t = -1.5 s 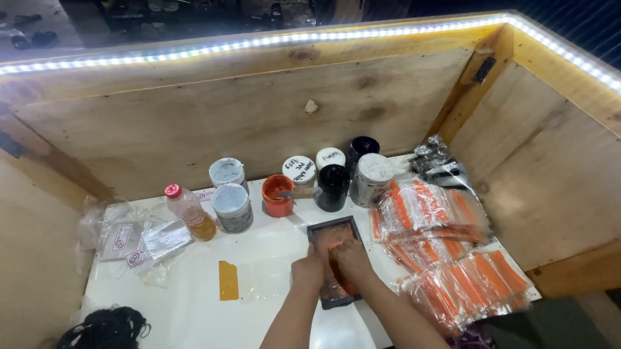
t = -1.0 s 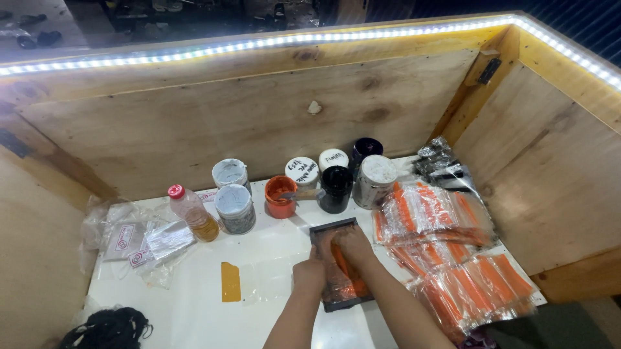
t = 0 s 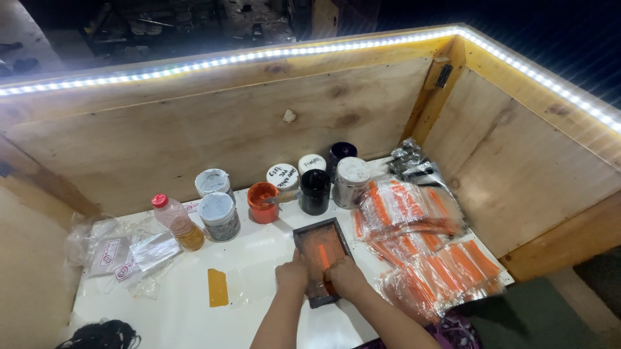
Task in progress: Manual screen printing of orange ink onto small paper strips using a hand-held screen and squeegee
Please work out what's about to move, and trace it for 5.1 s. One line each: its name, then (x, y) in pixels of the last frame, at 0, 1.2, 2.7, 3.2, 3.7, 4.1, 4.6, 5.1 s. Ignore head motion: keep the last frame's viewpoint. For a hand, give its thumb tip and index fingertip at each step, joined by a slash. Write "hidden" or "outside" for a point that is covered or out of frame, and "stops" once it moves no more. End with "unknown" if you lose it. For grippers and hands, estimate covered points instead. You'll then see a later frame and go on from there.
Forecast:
small yellow squeegee: (328, 277) (330, 277) (331, 281) (325, 248) (313, 243) (320, 237) (315, 246) (329, 278)
left hand: (299, 288)/(300, 256) (305, 287)/(304, 254) (303, 282)/(303, 252) (306, 288)/(303, 252) (305, 285)/(300, 247) (307, 288)/(301, 253) (292, 266)/(298, 247) (298, 268)/(301, 247)
right hand: (343, 277)/(333, 284) (337, 278)/(334, 286) (341, 283)/(335, 290) (330, 254)/(321, 249) (322, 261)/(323, 256) (319, 242)/(319, 244) (318, 247)/(318, 252) (333, 277)/(333, 281)

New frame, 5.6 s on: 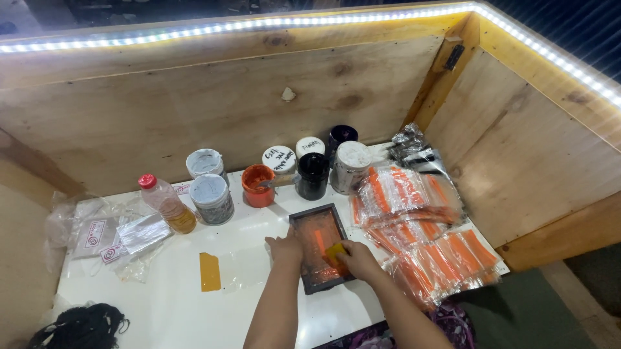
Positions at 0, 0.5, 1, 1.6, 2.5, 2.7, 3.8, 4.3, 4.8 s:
small yellow squeegee: (336, 253) (326, 272) (317, 225) (320, 249) (315, 243) (319, 259) (342, 250) (342, 248) (328, 232)
left hand: (295, 257)/(298, 235) (302, 275)/(297, 237) (291, 255)/(297, 231) (289, 256)/(297, 231) (290, 253)/(297, 232) (291, 252)/(297, 233) (287, 258)/(296, 265) (311, 272)/(301, 249) (317, 282)/(300, 245)
right hand: (339, 256)/(337, 249) (335, 268)/(327, 270) (318, 223)/(312, 222) (328, 250)/(325, 252) (321, 246)/(319, 249) (325, 259)/(324, 263) (345, 253)/(342, 244) (345, 249)/(340, 246) (328, 234)/(325, 229)

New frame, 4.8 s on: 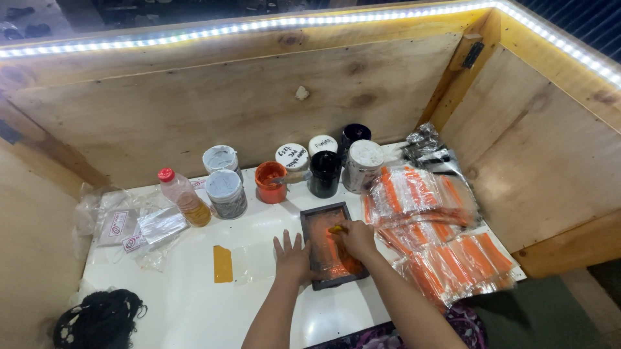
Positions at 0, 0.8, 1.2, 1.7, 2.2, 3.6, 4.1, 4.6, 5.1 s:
small yellow squeegee: (338, 230) (328, 230) (326, 233) (331, 258) (338, 227) (325, 241) (328, 221) (329, 239) (332, 256)
left hand: (325, 279)/(309, 242) (317, 284)/(309, 241) (310, 281)/(309, 243) (305, 271)/(311, 242) (309, 277)/(309, 242) (316, 283)/(309, 241) stops
right hand: (337, 232)/(334, 227) (340, 252)/(327, 237) (340, 252)/(328, 239) (337, 257)/(335, 258) (331, 232)/(340, 228) (337, 246)/(329, 246) (337, 240)/(325, 227) (339, 243)/(333, 242) (337, 260)/(327, 262)

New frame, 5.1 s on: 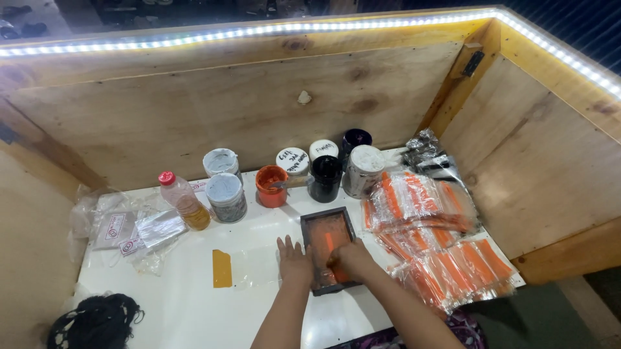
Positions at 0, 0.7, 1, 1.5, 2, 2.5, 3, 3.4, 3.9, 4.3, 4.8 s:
small yellow squeegee: (333, 261) (326, 250) (323, 226) (328, 258) (343, 264) (348, 277) (350, 278) (353, 278) (356, 275) stops
left hand: (316, 289)/(310, 246) (318, 287)/(311, 246) (318, 289)/(309, 247) (317, 287)/(309, 245) (320, 291)/(312, 252) (291, 295)/(276, 270) stops
right hand: (338, 266)/(328, 267) (333, 258)/(331, 261) (330, 228)/(326, 235) (336, 258)/(333, 261) (362, 267)/(346, 265) (352, 287)/(347, 271) (359, 266)/(366, 258) (360, 266)/(365, 260) stops

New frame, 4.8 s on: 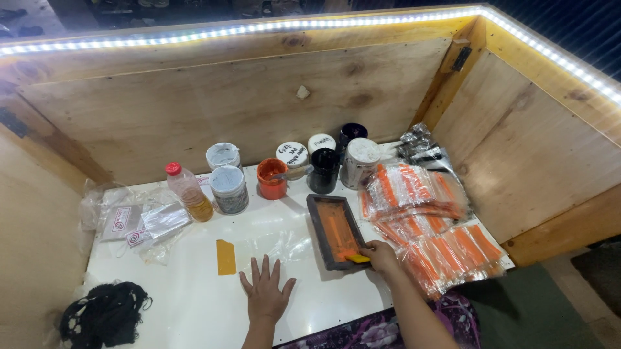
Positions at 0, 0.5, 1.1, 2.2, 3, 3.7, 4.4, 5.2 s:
dark-framed printing screen with orange ink: (339, 232) (340, 229) (296, 252) (308, 243) stops
small yellow squeegee: (358, 258) (361, 256) (314, 278) (323, 270) (323, 269) (323, 271) (323, 270) (322, 254)
left hand: (293, 279)/(278, 260) (292, 279)/(276, 262) (298, 295)/(271, 270) (302, 283)/(283, 260) (301, 283)/(283, 261) (303, 281)/(284, 263) (294, 267)/(280, 251) (295, 282)/(287, 247)
right hand: (360, 248)/(362, 248) (364, 247)/(366, 245) (323, 262)/(322, 264) (335, 257)/(334, 259) (338, 258)/(333, 254) (336, 260)/(336, 253) (331, 264)/(332, 257) (324, 253)/(321, 251)

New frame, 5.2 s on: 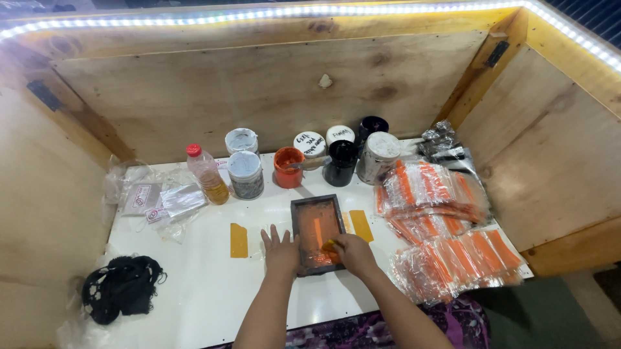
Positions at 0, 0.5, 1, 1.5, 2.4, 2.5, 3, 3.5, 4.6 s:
small yellow squeegee: (332, 247) (320, 219) (322, 240) (316, 221) (317, 218) (314, 213) (318, 244) (333, 227) (323, 238)
left hand: (303, 272)/(297, 237) (297, 271)/(297, 237) (299, 268)/(298, 236) (296, 259)/(296, 236) (291, 262)/(297, 237) stops
right hand: (333, 246)/(331, 244) (324, 219)/(323, 216) (321, 246)/(324, 237) (322, 222)/(321, 228) (323, 221)/(319, 218) (319, 214)/(314, 214) (324, 250)/(324, 247) (336, 234)/(337, 229) (326, 242)/(324, 237)

